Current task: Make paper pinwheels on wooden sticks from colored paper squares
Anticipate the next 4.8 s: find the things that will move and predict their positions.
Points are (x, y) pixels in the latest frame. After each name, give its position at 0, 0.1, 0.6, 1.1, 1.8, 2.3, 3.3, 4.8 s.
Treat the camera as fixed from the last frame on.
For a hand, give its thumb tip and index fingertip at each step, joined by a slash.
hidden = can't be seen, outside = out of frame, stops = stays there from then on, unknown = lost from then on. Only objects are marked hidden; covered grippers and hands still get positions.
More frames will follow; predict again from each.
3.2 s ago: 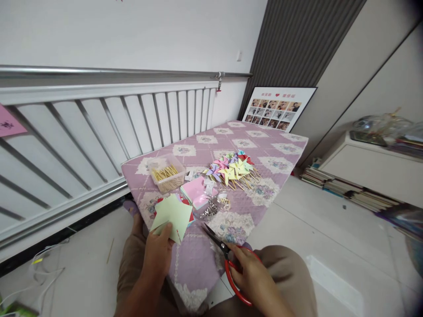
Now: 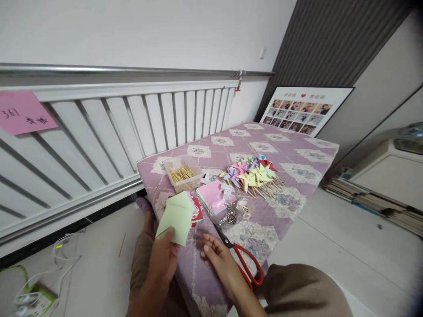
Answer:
light green pinwheel paper: (175, 222) (192, 228) (217, 230) (214, 227) (213, 235) (214, 234) (215, 236) (220, 245)
left hand: (176, 227)/(172, 218) (192, 230)/(190, 221) (207, 229)/(208, 221) (213, 227)/(212, 219) (212, 231)/(212, 221) (217, 237)/(216, 224) (218, 242)/(219, 235) (213, 244)/(215, 236)
right hand: (204, 243)/(202, 234) (215, 244)/(207, 238) (226, 234)/(224, 228) (234, 237)/(236, 235) (224, 255)/(218, 250) (225, 249)/(222, 254) (224, 246)/(224, 256) (220, 245)/(223, 234)

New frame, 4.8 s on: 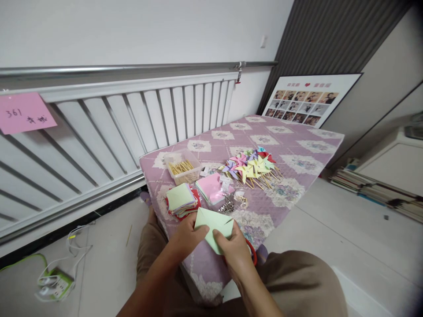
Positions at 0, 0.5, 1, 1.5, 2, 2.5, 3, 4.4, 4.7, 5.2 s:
light green pinwheel paper: (213, 228) (215, 223) (214, 220) (213, 226) (211, 226) (208, 225) (205, 221) (208, 225) (208, 224) (217, 238)
left hand: (207, 227)/(210, 220) (213, 231)/(214, 226) (216, 223)/(217, 220) (215, 226)/(215, 226) (214, 229)/(214, 234) (207, 223)/(205, 224) (206, 220)/(206, 216) (213, 229)/(209, 232) (209, 228)/(209, 232) (210, 238)/(210, 244)
right hand: (214, 228)/(218, 218) (216, 223)/(222, 217) (216, 222)/(222, 216) (222, 224)/(223, 224) (217, 229)/(217, 234) (226, 225)/(229, 218) (216, 247)/(212, 234) (217, 233)/(218, 245) (220, 235)/(220, 240) (218, 239)/(212, 236)

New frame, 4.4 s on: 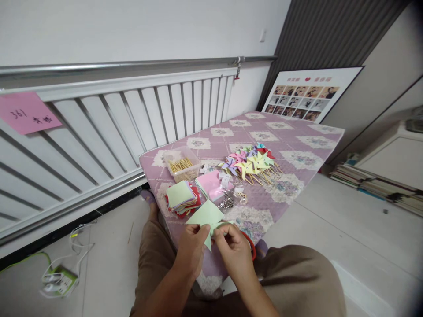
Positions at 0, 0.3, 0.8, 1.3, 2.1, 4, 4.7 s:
light green pinwheel paper: (208, 220) (208, 219) (216, 233) (218, 232) (224, 222) (244, 196) (256, 208)
left hand: (212, 224)/(209, 228) (209, 223)/(208, 227) (210, 234)/(209, 239) (210, 235)/(211, 237) (219, 226)/(216, 223) unknown
right hand: (216, 228)/(217, 240) (219, 231)/(219, 235) (217, 234)/(211, 231) (213, 235)/(211, 231) (221, 222)/(219, 217) (249, 205)/(247, 212) (259, 213)/(259, 221)

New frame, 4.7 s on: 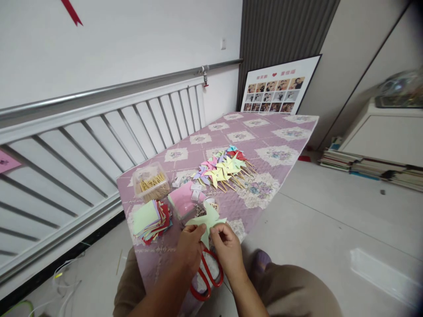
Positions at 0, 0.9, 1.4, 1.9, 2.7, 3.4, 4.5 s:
light green pinwheel paper: (208, 222) (206, 223) (184, 238) (171, 257) (172, 254) (175, 251) (177, 249)
right hand: (212, 227)/(213, 237) (208, 232)/(209, 241) (207, 244)/(205, 236) (189, 266)/(174, 266) (175, 252)/(181, 264) (179, 249)/(185, 259) (179, 244)/(190, 209)

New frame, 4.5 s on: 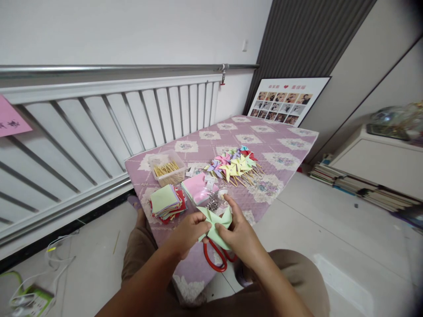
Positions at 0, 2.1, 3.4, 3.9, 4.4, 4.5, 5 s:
light green pinwheel paper: (215, 226) (183, 226) (183, 228) (183, 227) (184, 226) (184, 226) (190, 222)
small metal pin: hidden hidden (218, 215) (212, 218) (204, 222) (203, 223) (191, 229)
left hand: (212, 225)/(214, 228) (182, 225)/(182, 225) (182, 226)/(181, 228) unknown
right hand: (217, 223)/(224, 195) (199, 204)/(200, 200) (222, 218)/(219, 221) (216, 223)/(214, 226) (214, 222)/(213, 226) (214, 221)/(213, 226) (194, 229)/(191, 233)

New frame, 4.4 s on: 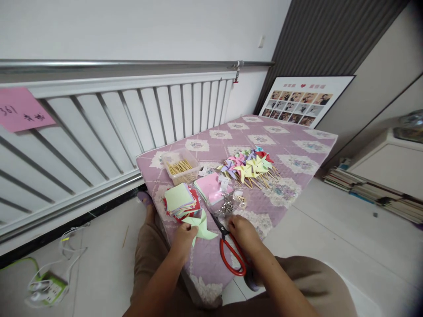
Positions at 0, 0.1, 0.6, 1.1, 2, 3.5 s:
light green pinwheel paper: (200, 227) (200, 227) (210, 224) (215, 230) (216, 232) (223, 248)
small metal pin: (223, 225) (222, 226) (213, 232) (217, 236) (218, 239) hidden
left hand: (199, 226)/(198, 227) (199, 226)/(199, 227) (207, 228)/(207, 233) (214, 235)/(218, 238) (214, 239)/(216, 247) (209, 249)/(214, 252)
right hand: (231, 225)/(230, 229) (231, 224)/(231, 229) (217, 232)/(214, 236) (220, 236)/(217, 242) (220, 239)/(220, 246) (221, 247)/(219, 246)

